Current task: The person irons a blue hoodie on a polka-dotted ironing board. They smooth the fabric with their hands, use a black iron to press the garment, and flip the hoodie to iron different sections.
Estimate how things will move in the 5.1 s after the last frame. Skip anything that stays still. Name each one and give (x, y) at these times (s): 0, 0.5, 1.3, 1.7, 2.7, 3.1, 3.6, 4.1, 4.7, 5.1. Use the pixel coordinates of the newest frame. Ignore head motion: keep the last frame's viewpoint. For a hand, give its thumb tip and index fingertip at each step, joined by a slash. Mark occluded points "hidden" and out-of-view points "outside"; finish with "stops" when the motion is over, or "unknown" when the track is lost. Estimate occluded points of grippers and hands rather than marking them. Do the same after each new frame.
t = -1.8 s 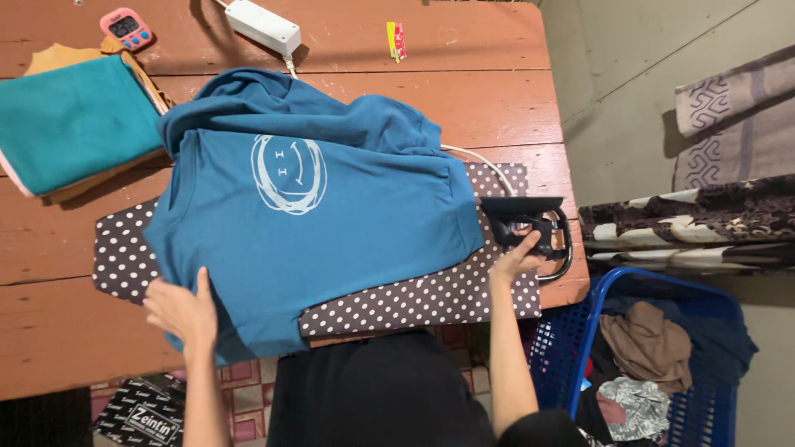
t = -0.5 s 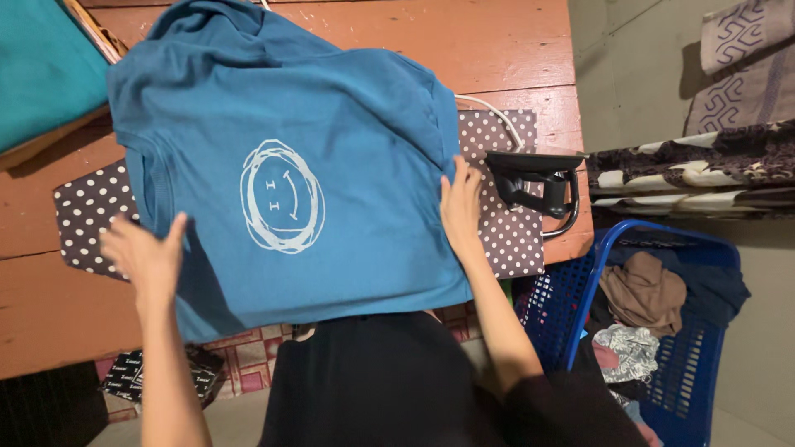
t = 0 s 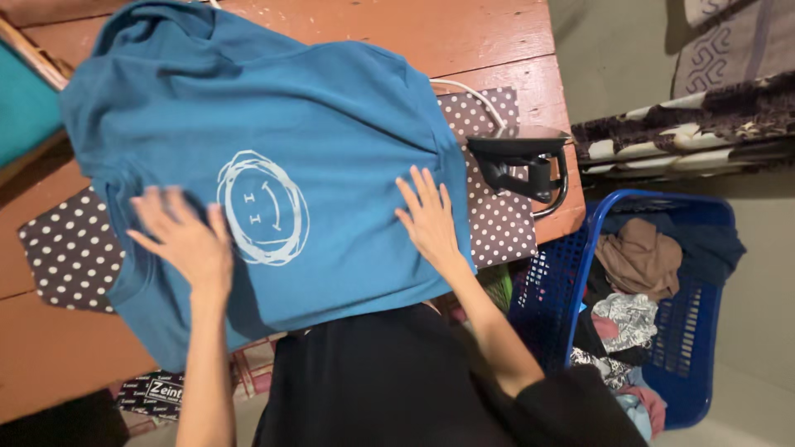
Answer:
blue hoodie with smiley print: (273, 184) (278, 186) (282, 178) (278, 182) (279, 185) (278, 185) (288, 171) (285, 180) (292, 183) (289, 193)
black iron: (518, 164) (518, 164) (407, 240) (413, 196) (361, 187) (386, 226) (432, 200) (527, 133) (525, 172) (521, 168)
left hand: (219, 208)/(176, 191) (220, 189)/(181, 163) (282, 205)/(267, 173) (278, 207)/(260, 177) (247, 209)/(225, 181) (245, 208)/(223, 180) (355, 220)/(339, 182) (241, 248)/(181, 237) (203, 290)/(158, 312) (195, 321)/(178, 323)
right hand: (404, 203)/(407, 173) (458, 225)/(462, 210) (383, 268)/(398, 243) (388, 193)/(415, 173) (320, 194)/(341, 168) (356, 241)/(377, 216) (412, 193)/(442, 188) (542, 120)/(548, 123) (504, 199)/(525, 198) (473, 259)/(487, 252)

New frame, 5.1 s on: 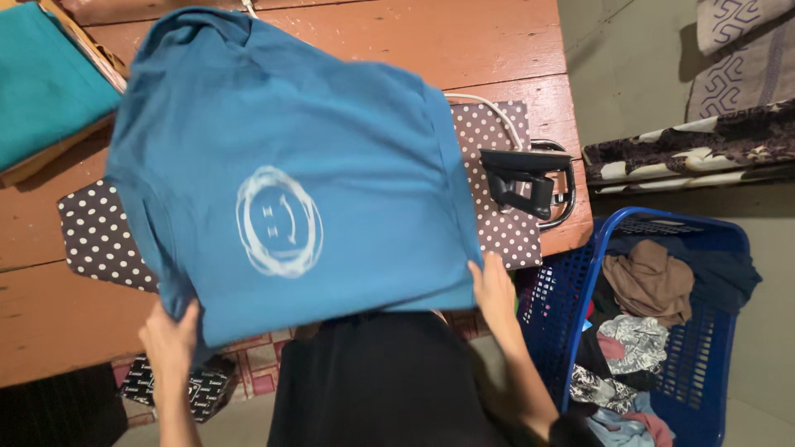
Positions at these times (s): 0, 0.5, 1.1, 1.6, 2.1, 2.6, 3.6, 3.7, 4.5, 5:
blue hoodie with smiley print: (296, 186) (287, 189) (294, 200) (291, 181) (299, 182) (295, 161) (294, 181) (303, 184) (295, 193) (301, 191)
black iron: (524, 178) (524, 178) (524, 178) (524, 178) (524, 178) (524, 178) (477, 156) (438, 197) (412, 215) (421, 203)
left hand: (196, 302)/(180, 303) (216, 224)/(174, 206) (233, 136)/(216, 120) (171, 48)/(149, 42) (296, 140)/(273, 107) (278, 109)/(252, 80) (347, 179)/(346, 150) (331, 176)/(330, 147) (325, 176)/(318, 146) (333, 170)/(323, 144)
right hand: (471, 264)/(485, 258) (409, 192)/(422, 161) (425, 154)/(432, 129) (443, 110)/(448, 91) (404, 137)/(417, 106) (400, 133)/(413, 98) (463, 185)/(479, 174) (417, 224)/(435, 207) (391, 211)/(416, 198) (412, 191)/(437, 183)

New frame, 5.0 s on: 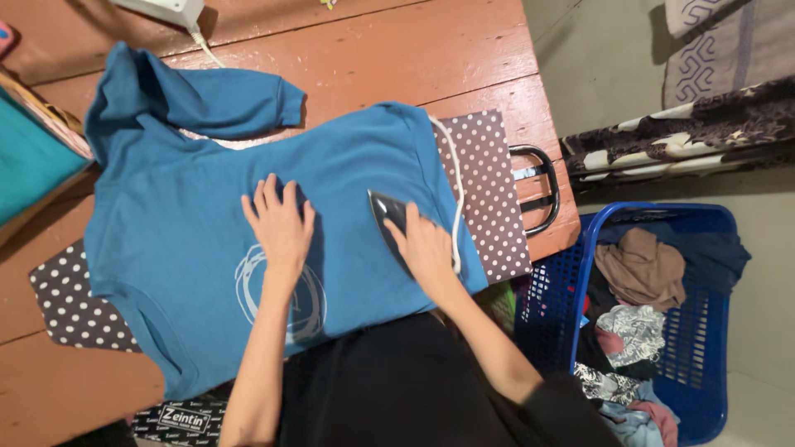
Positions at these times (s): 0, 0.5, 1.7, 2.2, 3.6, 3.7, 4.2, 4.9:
blue hoodie with smiley print: (280, 230) (268, 209) (272, 216) (273, 218) (267, 210) (264, 206) (264, 216) (275, 229)
black iron: (400, 230) (418, 223) (393, 135) (365, 174) (335, 229) (335, 194) (369, 198) (504, 168)
left hand: (309, 206)/(295, 182) (389, 119)/(375, 104) (340, 110)/(318, 99) (308, 116)/(293, 111) (230, 128)/(219, 123) (225, 134)/(212, 120) (306, 225)/(280, 196) (211, 278)/(151, 292)
right hand: (389, 221)/(413, 209) (402, 221)/(424, 213) (374, 104)/(402, 104) (340, 166)/(364, 158) (303, 244)/(322, 218) (298, 200)/(319, 177) (347, 198)/(374, 182) (509, 178)/(515, 174)

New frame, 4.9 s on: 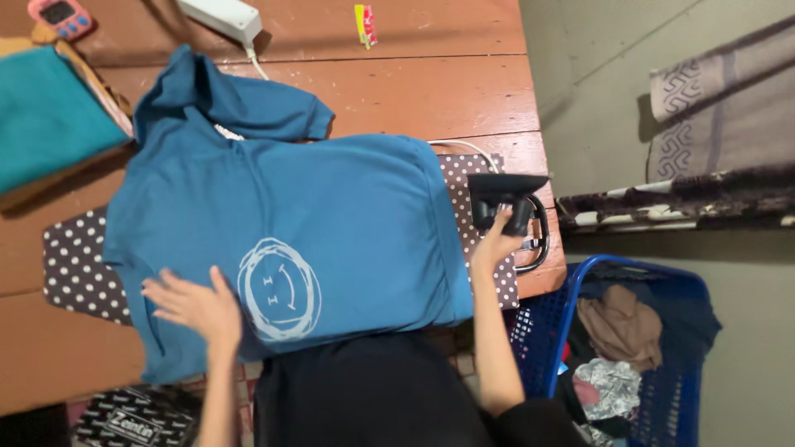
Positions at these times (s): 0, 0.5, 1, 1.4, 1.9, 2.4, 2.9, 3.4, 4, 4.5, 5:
blue hoodie with smiley print: (286, 230) (285, 239) (274, 253) (274, 251) (271, 233) (277, 227) (269, 234) (272, 237) (263, 241) (270, 249) (263, 249)
black iron: (504, 201) (501, 208) (501, 208) (501, 208) (501, 208) (477, 198) (423, 200) (403, 220) (385, 241) (381, 216) (358, 208)
left hand: (218, 267)/(159, 271) (195, 289)/(174, 307) (174, 332)/(138, 337) (323, 207)/(316, 186) (407, 172)/(404, 161) (416, 172)/(407, 162) (387, 173)/(377, 162) (368, 172)/(354, 169) (327, 179)/(314, 179) (283, 190)/(257, 193) (277, 188)/(251, 188)
right hand: (509, 209)/(514, 208) (423, 250)/(434, 229) (432, 289)/(439, 266) (418, 194)/(422, 185) (426, 214)/(436, 204) (467, 208)/(489, 204) (415, 175)/(437, 184) (396, 194)/(418, 199) (362, 237)/(386, 229) (353, 238)/(375, 217) (325, 226)/(343, 201)

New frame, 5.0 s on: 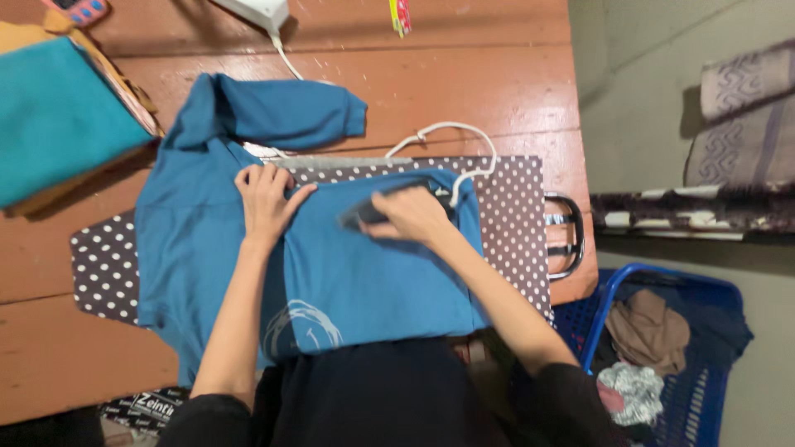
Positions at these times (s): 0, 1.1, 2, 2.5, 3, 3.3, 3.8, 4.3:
blue hoodie with smiley print: (298, 248) (285, 252) (278, 255) (279, 253) (275, 256) (272, 253) (272, 249) (270, 243)
black iron: (395, 209) (379, 194) (330, 207) (292, 206) (359, 264) (303, 212) (335, 254) (322, 244)
left hand: (315, 189)/(289, 188) (196, 222)/(148, 200) (184, 217)/(141, 198) (183, 218)/(138, 199) (179, 223)/(136, 202) (160, 241)/(101, 240) (160, 244)/(102, 247) (161, 242)/(108, 258)
right hand: (365, 230)/(383, 204) (345, 202)/(375, 184) (299, 220)/(327, 200) (259, 221)/(283, 198) (337, 293)/(358, 268) (274, 222)/(297, 199) (313, 280)/(333, 255) (296, 264)/(315, 231)

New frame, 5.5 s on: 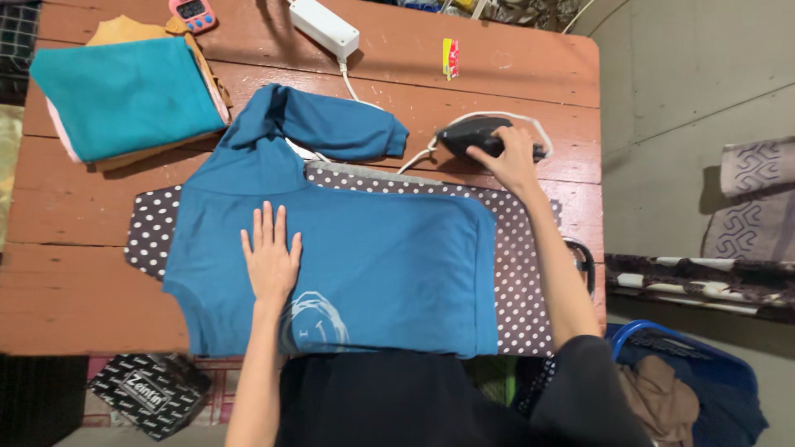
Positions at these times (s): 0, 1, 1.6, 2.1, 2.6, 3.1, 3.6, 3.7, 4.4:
blue hoodie with smiley print: (325, 248) (321, 254) (408, 238) (400, 221) (390, 237) (378, 235) (368, 226) (366, 223) (356, 228)
black iron: (484, 138) (466, 130) (466, 130) (471, 112) (459, 116) (430, 191) (391, 195) (390, 181) (361, 204)
left hand: (300, 235)/(281, 207) (266, 231)/(232, 208) (299, 142)/(284, 127) (335, 179)/(302, 155) (315, 279)/(274, 286) (278, 329)/(256, 327) (243, 192)/(228, 198) stops
right hand: (471, 151)/(494, 141) (456, 244)/(466, 234) (536, 187)/(551, 177) (477, 117)/(480, 119) (470, 147)/(467, 128) (427, 206)/(431, 177) (374, 211)/(386, 190) (374, 190)/(388, 170) (340, 222)/(351, 198)

